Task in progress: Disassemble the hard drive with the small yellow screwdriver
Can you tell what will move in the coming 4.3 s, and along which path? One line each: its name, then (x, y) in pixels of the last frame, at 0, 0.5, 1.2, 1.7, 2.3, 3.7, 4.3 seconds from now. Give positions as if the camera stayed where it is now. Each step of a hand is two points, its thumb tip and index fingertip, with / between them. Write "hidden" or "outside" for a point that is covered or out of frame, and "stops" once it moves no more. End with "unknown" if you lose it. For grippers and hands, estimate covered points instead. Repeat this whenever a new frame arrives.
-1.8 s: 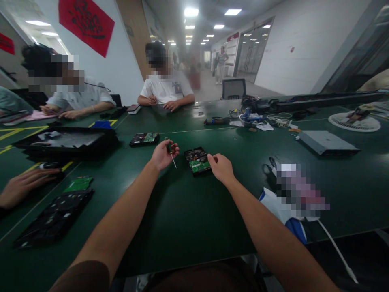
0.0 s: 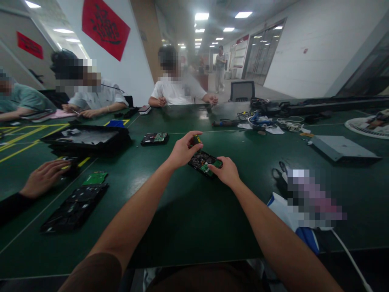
left hand: (203, 147)/(203, 134) (202, 148)/(203, 134) (205, 147)/(206, 135) (205, 138)/(208, 140) (197, 136)/(200, 140) (201, 137)/(203, 141) (200, 136)/(204, 141)

